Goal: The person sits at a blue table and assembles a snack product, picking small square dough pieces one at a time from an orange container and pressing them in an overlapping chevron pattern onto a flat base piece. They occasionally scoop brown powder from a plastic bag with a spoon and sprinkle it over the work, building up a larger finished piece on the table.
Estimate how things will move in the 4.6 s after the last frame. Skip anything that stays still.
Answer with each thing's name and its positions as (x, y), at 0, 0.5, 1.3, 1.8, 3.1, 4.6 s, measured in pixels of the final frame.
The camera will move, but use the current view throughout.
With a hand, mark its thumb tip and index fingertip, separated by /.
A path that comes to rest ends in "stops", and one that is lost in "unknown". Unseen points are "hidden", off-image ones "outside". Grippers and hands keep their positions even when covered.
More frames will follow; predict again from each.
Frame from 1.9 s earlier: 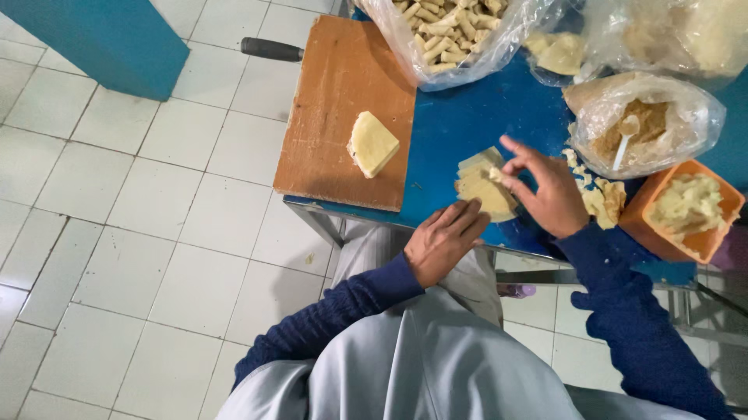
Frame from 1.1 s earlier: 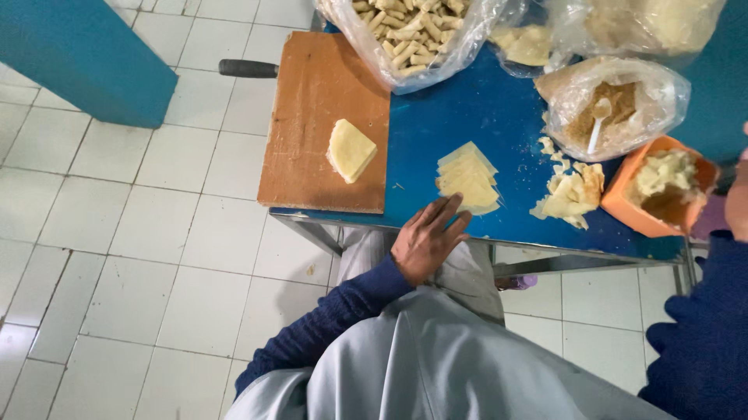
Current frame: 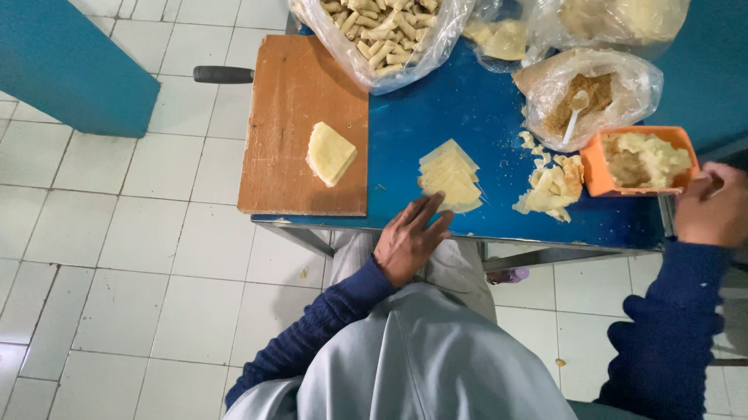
white plastic spoon: (575, 114) (575, 114) (575, 114) (575, 114) (581, 121) (465, 197)
torn pastry scrap: (526, 204) (526, 204) (450, 196) (460, 196) hidden hidden
left hand: (446, 234)/(448, 214) (432, 229)/(435, 211) (429, 228)/(447, 197) (462, 241)/(463, 199) (439, 219)/(446, 197) (429, 203)/(423, 200)
right hand: (710, 167)/(711, 157) (557, 202)/(567, 200) (454, 198)/(456, 192) (474, 201)/(474, 181) (591, 151)/(591, 142) (521, 212)/(502, 197)

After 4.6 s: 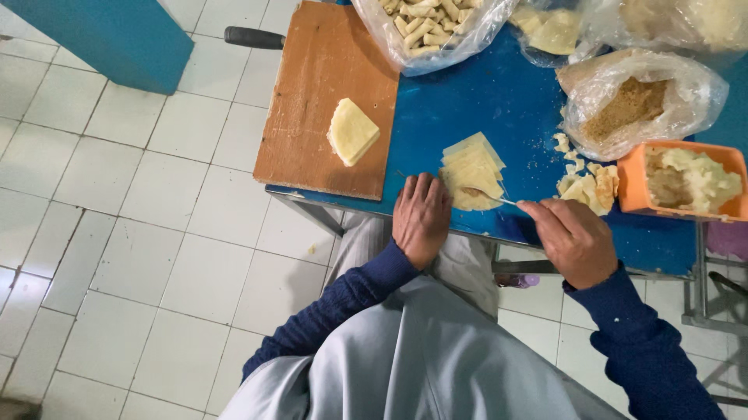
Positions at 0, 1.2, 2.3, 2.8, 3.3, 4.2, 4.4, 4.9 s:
white plastic spoon: (485, 195) (593, 127) stops
left hand: (446, 196)/(441, 192) (443, 209)/(447, 201) (459, 203)/(458, 191) (465, 203)/(464, 188) (470, 221)/(469, 197) (466, 195)/(465, 187) (470, 190)/(469, 185) (470, 180)/(468, 180)
right hand: (542, 218)/(524, 200) (478, 182)/(452, 180) (499, 201)/(509, 199) (502, 201)/(496, 190) (496, 199)/(492, 190) (484, 198)/(483, 188) (483, 193)/(484, 187) (482, 190)/(486, 180)

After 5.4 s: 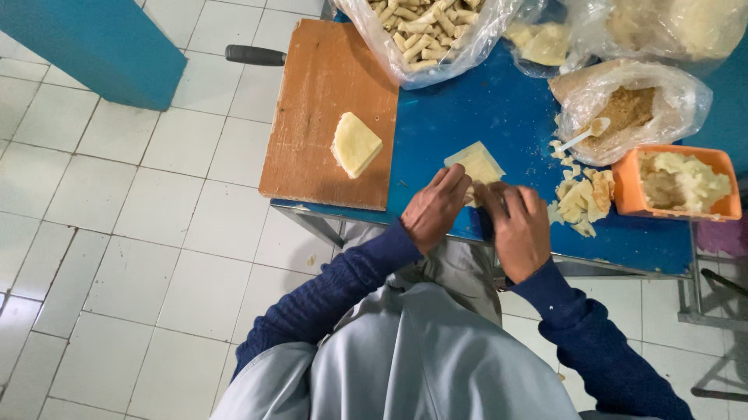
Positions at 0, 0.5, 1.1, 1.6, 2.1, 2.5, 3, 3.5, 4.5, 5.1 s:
thin pastry wrapper: (477, 188) (478, 172) (478, 38) hidden hidden hidden hidden hidden hidden hidden
torn pastry scrap: hidden hidden (550, 214) (550, 214) (545, 217) (548, 214) (544, 215) (478, 191) (488, 201) (496, 208)
left hand: (467, 202)/(467, 187) (467, 226)/(474, 196) (475, 226)/(482, 194) (470, 229)/(484, 202) (457, 224)/(469, 207) (447, 211)/(455, 195) (457, 199)/(449, 185) (451, 198)/(454, 183) (475, 192)/(476, 181) (470, 199)/(466, 178)
right hand: (493, 207)/(479, 185) (495, 178)/(478, 150) (539, 57)/(527, 37) (584, 196)/(574, 187) (555, 228)/(554, 210) (561, 208)/(559, 200) (555, 216)/(549, 210) (485, 196)/(484, 188) (492, 212)/(506, 196) (502, 211)/(511, 206)

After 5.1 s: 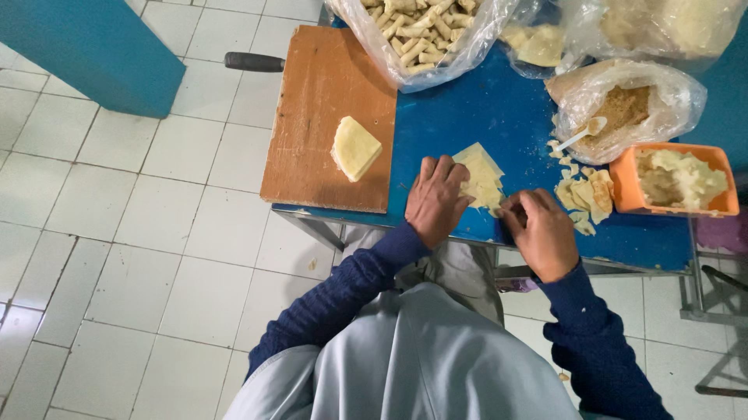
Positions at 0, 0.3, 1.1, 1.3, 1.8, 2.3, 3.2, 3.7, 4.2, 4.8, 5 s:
white plastic spoon: (584, 133) (584, 133) (584, 133) (584, 133) (584, 133) (584, 133) (596, 145) (599, 141) (536, 179) (486, 193) (489, 197)
torn pastry scrap: (496, 209) (522, 210) stops
left hand: (469, 201)/(465, 180) (467, 195)/(463, 188) (460, 197)/(455, 195) (466, 193)/(463, 190) (483, 189)/(485, 187) (456, 198)/(456, 183) (454, 201)/(441, 184) (451, 199)/(442, 185) (445, 196)/(442, 185) (448, 195)/(445, 192) (449, 194)/(450, 188)
right hand: (502, 212)/(510, 207) (552, 198)/(544, 186) (488, 192)/(491, 187) (491, 194)/(490, 184) (525, 182)/(526, 173) (593, 163)/(592, 154) (605, 172)/(605, 163) (612, 173)/(607, 157) (569, 209)/(560, 194) (541, 214)/(521, 199) (539, 217)/(522, 204)

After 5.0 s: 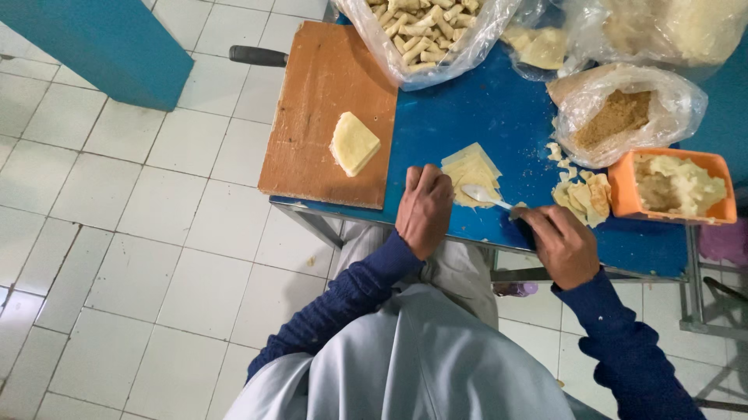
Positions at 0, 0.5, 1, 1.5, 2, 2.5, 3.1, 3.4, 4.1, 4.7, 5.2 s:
white plastic spoon: (487, 198) (628, 129) (611, 133) stops
thin pastry wrapper: (472, 189) (472, 189) (477, 191) (476, 194) (476, 194) (479, 187) (477, 187) (476, 187) (473, 186) (473, 179) (470, 162)
left hand: (448, 194)/(449, 188) (456, 195)/(457, 188) (458, 196)/(456, 192) (467, 190)/(464, 189) (472, 209)/(472, 187) (473, 197)/(468, 190) (457, 190)/(465, 186) (460, 183)/(468, 178) (468, 188)/(467, 185) (465, 185)/(469, 176) (461, 222)/(472, 196)
right hand: (538, 221)/(520, 207) (653, 180)/(652, 160) (499, 202)/(507, 196) (497, 201)/(492, 190) (493, 192)/(498, 186) (486, 187)/(482, 179) (481, 189)/(483, 184) (480, 189)/(481, 183) (482, 192)/(486, 184) (496, 200)/(486, 181) (509, 172)/(484, 133)

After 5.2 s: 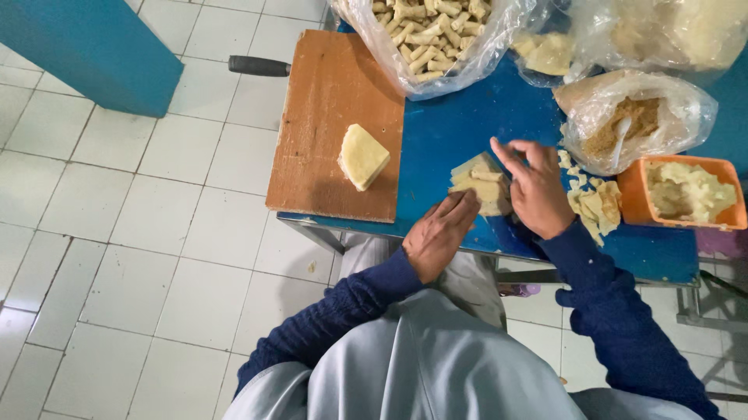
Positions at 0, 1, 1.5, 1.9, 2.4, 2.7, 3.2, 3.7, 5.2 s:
broad pale pastry scrap: hidden hidden (607, 228) (606, 234) (606, 243) (606, 243) (606, 243) (606, 243) hidden
browned pastry scrap: hidden hidden (599, 194) (600, 194) (545, 213) (520, 223) (502, 249) (480, 228) (489, 204)
left hand: (467, 229)/(478, 202) (462, 208)/(453, 192) (456, 206)/(450, 195) (456, 206)/(449, 192) (505, 220)/(506, 176) (516, 229)/(524, 218) (510, 242)/(508, 245) (470, 222)/(466, 219) (480, 234)/(484, 197)
right hand: (514, 177)/(489, 140) (591, 218)/(600, 212) (626, 218)/(627, 217) (605, 213)/(614, 210) (577, 208)/(571, 206) (549, 212)/(541, 206) (536, 212)/(537, 208) (487, 224)/(499, 201) (570, 183)/(552, 172)

